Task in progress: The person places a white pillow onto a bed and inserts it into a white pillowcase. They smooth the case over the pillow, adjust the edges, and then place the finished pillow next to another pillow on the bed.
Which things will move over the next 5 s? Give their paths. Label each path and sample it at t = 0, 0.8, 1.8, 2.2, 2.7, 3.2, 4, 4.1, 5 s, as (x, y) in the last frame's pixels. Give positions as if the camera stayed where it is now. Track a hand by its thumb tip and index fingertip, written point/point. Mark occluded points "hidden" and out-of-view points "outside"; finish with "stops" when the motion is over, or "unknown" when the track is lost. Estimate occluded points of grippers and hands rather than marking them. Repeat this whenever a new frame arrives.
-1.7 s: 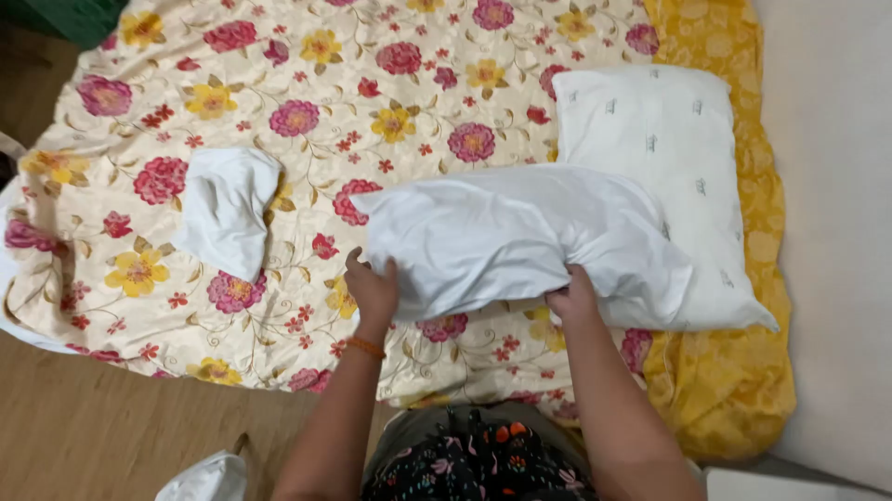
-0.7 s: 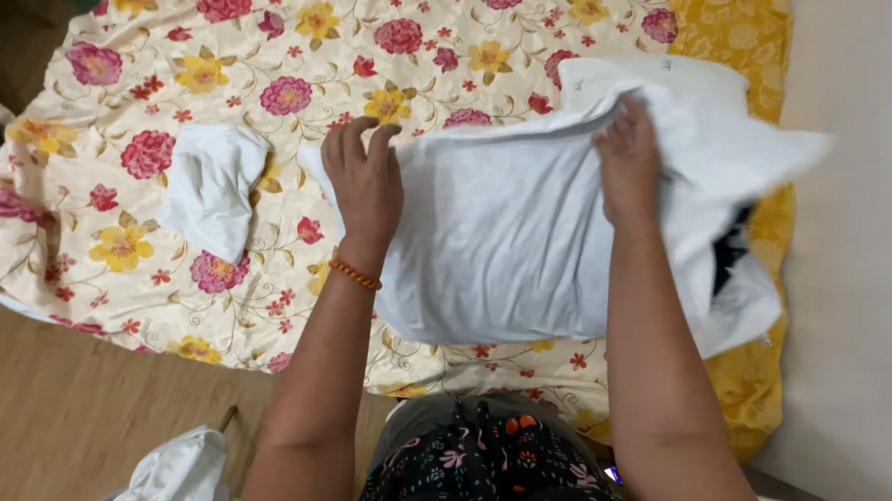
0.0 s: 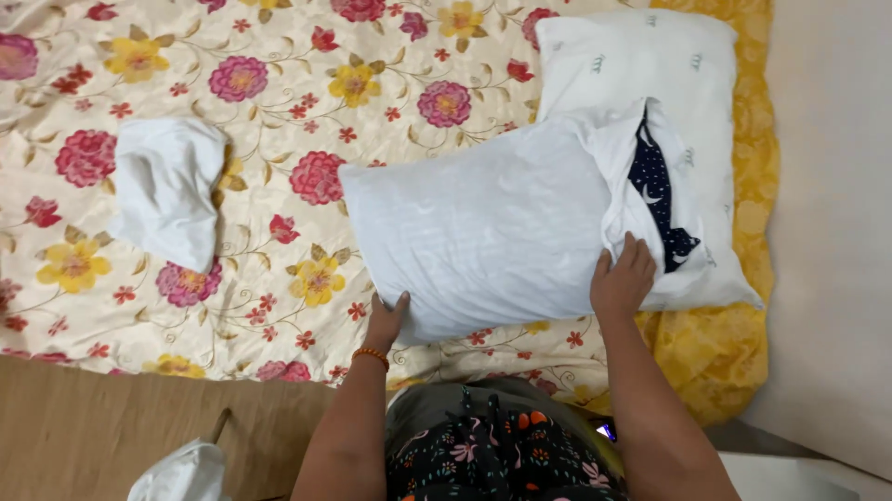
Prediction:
pillow in plain white pillowcase: (509, 225) (484, 227) (512, 226) (515, 220) (503, 225) (495, 224) (526, 229) (529, 234) (489, 226)
left hand: (407, 294)/(381, 289) (393, 254)/(353, 235) (548, 284)/(515, 244) (549, 283)/(510, 241) (540, 285)/(510, 245) (566, 317)/(542, 254) (495, 321)/(482, 269) (473, 322)/(457, 273) (354, 328)/(328, 308)
right hand: (604, 255)/(627, 235) (657, 288)/(670, 282) (682, 103)/(671, 125) (652, 200)/(645, 199) (640, 258)/(648, 251) (666, 259)/(658, 256) (587, 273)/(591, 245) (543, 281)/(539, 253) (410, 320)/(388, 279)

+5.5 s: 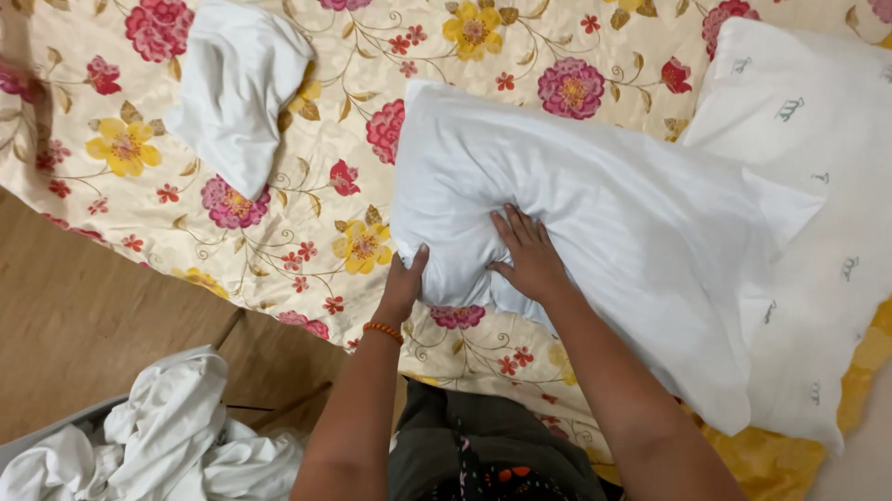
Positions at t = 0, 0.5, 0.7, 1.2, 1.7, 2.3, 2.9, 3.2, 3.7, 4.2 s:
pillow in plain white pillowcase: (585, 237) (582, 223) (582, 206) (568, 245) (536, 239) (550, 254) (527, 249) (528, 248) (540, 245) (541, 237)
left hand: (425, 248)/(412, 245) (435, 210)/(425, 201) (422, 172)/(367, 161) (321, 88)/(312, 57) (390, 284)/(386, 272) (479, 276)/(454, 225) (470, 240)/(445, 195) (471, 252)/(446, 201) (436, 303)/(425, 254) (391, 295)/(366, 289)
right hand: (488, 267)/(496, 212) (608, 309)/(620, 263) (668, 267)/(684, 210) (762, 243)/(745, 195) (584, 334)/(558, 310) (481, 257)/(480, 219) (469, 224)/(477, 182) (484, 236)/(494, 195) (624, 270)/(653, 247) (493, 338)/(517, 300)

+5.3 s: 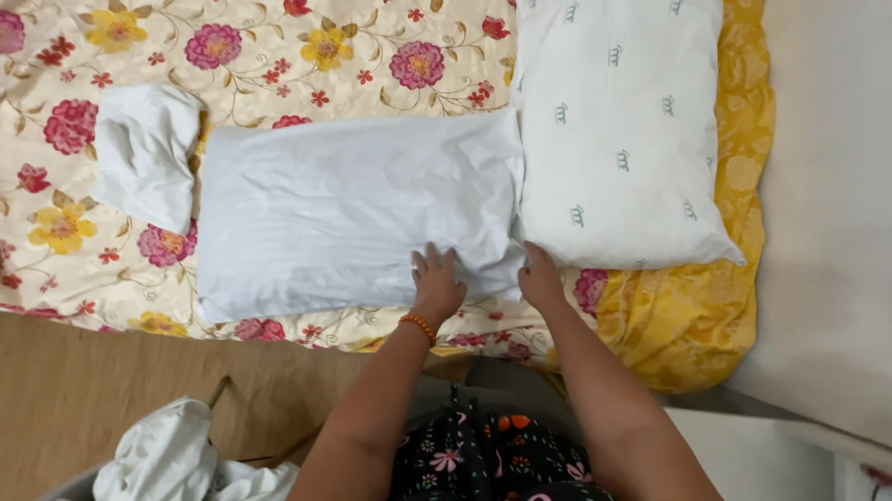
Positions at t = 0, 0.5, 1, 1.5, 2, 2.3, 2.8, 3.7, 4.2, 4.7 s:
pillow in plain white pillowcase: (362, 216) (364, 222) (368, 223) (370, 222) (371, 217) (368, 235) (368, 240) (367, 237) (348, 211) (355, 192)
left hand: (461, 290)/(450, 253) (504, 267)/(482, 259) (483, 274)/(471, 281) (493, 283)/(473, 264) (493, 300)/(495, 276) (530, 324)/(531, 301) (462, 254)/(454, 214) (466, 258)/(443, 207) (467, 257)/(443, 212) (464, 269)/(447, 218)
right hand: (524, 269)/(527, 241) (500, 261)/(494, 264) (521, 261)/(511, 259) (478, 216)/(480, 227) (530, 191)/(523, 190) (514, 228)/(511, 230) (519, 191)/(510, 200) (512, 153)/(517, 154) (498, 253)/(501, 244) (505, 231)/(509, 231)

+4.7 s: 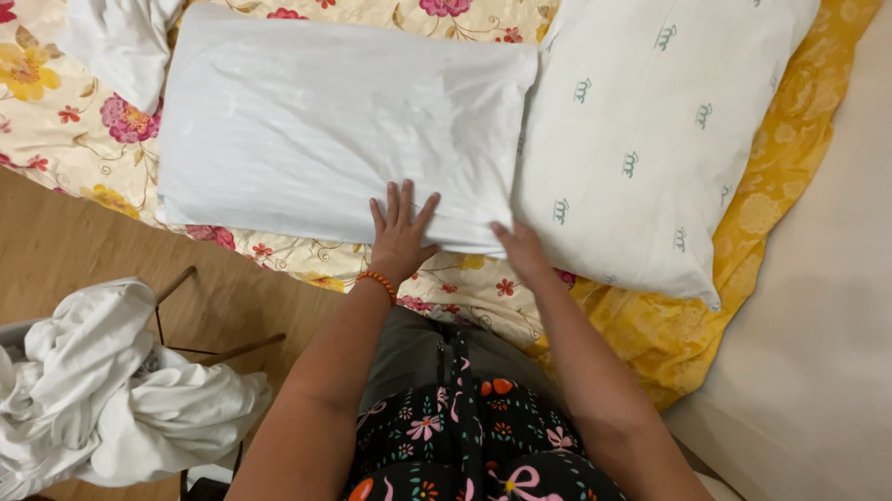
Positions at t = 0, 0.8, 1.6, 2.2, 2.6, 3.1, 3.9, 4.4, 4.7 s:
pillow in plain white pillowcase: (343, 134) (390, 157) (384, 183) (390, 188) (386, 180) (394, 181) (389, 177) (391, 189) (400, 177)
left hand: (441, 249)/(437, 190) (418, 230)/(419, 193) (349, 219)/(333, 172) (350, 214)/(341, 172) (355, 207)/(340, 160) (412, 193)/(391, 146) (425, 189)/(399, 142) (447, 284)/(449, 239) (346, 307)/(352, 256)
right hand: (494, 221)/(498, 221) (523, 210)/(549, 170) (356, 194)/(367, 160) (356, 191)/(368, 157) (359, 182)/(371, 146) (453, 177)/(464, 140) (458, 172)/(472, 134) (484, 239)/(494, 207) (465, 253)/(478, 222)

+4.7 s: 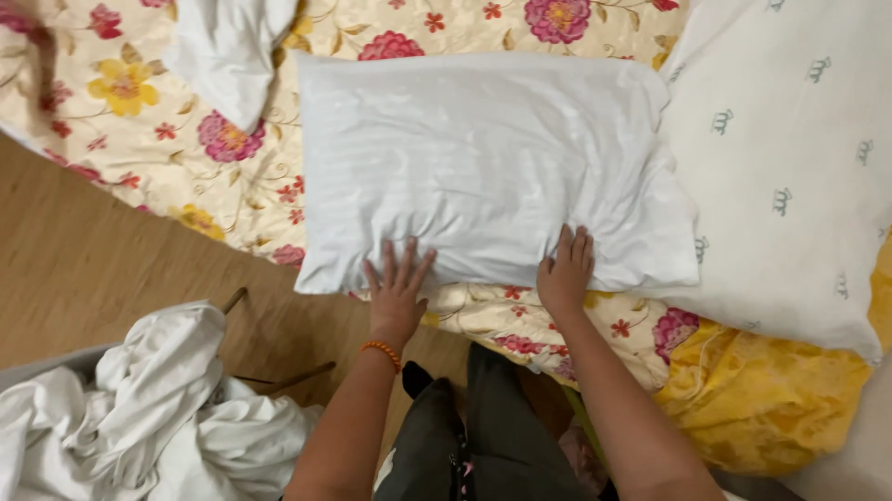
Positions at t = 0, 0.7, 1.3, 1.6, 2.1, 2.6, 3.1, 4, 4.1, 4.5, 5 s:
pillow in plain white pillowcase: (488, 174) (485, 167) (578, 132) (573, 120) (572, 130) (574, 123) (574, 118) (574, 104) (571, 110) (561, 155) (547, 203)
left hand: (424, 302)/(437, 250) (358, 235)/(353, 244) (536, 322)/(537, 303) (517, 240)/(497, 190) (509, 252)/(487, 201) (509, 210)/(488, 166) (509, 209)/(490, 164) (462, 217)/(399, 200) (471, 217)/(423, 202) (476, 265)/(473, 259) (487, 347)/(485, 335)
right hand: (547, 255)/(563, 224) (561, 204)/(555, 195) (688, 109)/(741, 64) (522, 239)/(534, 198) (518, 251)/(524, 212) (506, 183)/(509, 147) (517, 208)/(521, 173) (569, 291)/(594, 264) (568, 296)/(604, 279) (602, 279)/(576, 265) (660, 259)/(670, 206)

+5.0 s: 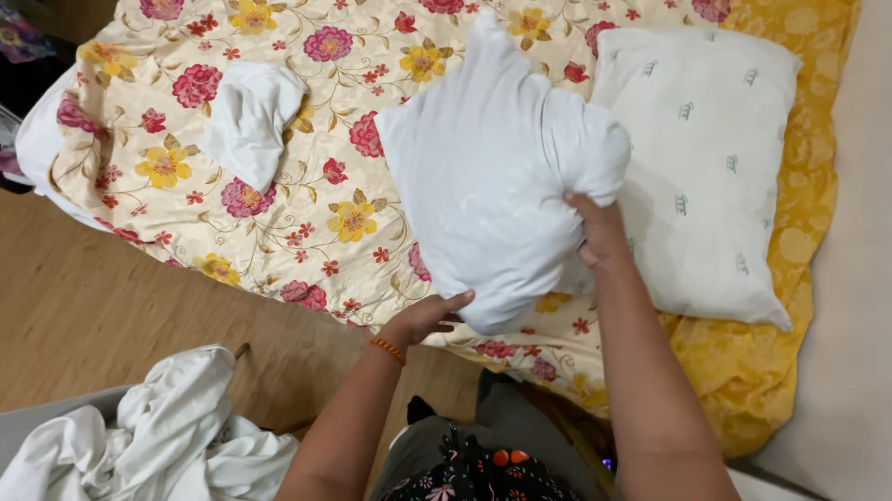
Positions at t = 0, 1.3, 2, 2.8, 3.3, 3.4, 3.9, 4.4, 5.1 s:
pillow in plain white pillowcase: (495, 181) (597, 160) (603, 159) (622, 155) (630, 160) (627, 161) (619, 174) (619, 177) (592, 179)
left hand: (469, 294)/(469, 303) (595, 232)/(590, 182) (579, 232)/(578, 187) (546, 223)/(528, 185) (552, 221)/(534, 181) (549, 222)/(531, 182) (536, 174)/(527, 140) (522, 167)/(498, 138) (490, 204)/(482, 217)
right hand: (569, 197)/(573, 172) (624, 193)/(642, 170) (638, 249)/(654, 220) (753, 246)/(766, 248) (641, 162)/(665, 128) (624, 159)/(646, 126) (585, 151)/(598, 121) (579, 140)/(589, 117) (629, 136)/(637, 144)

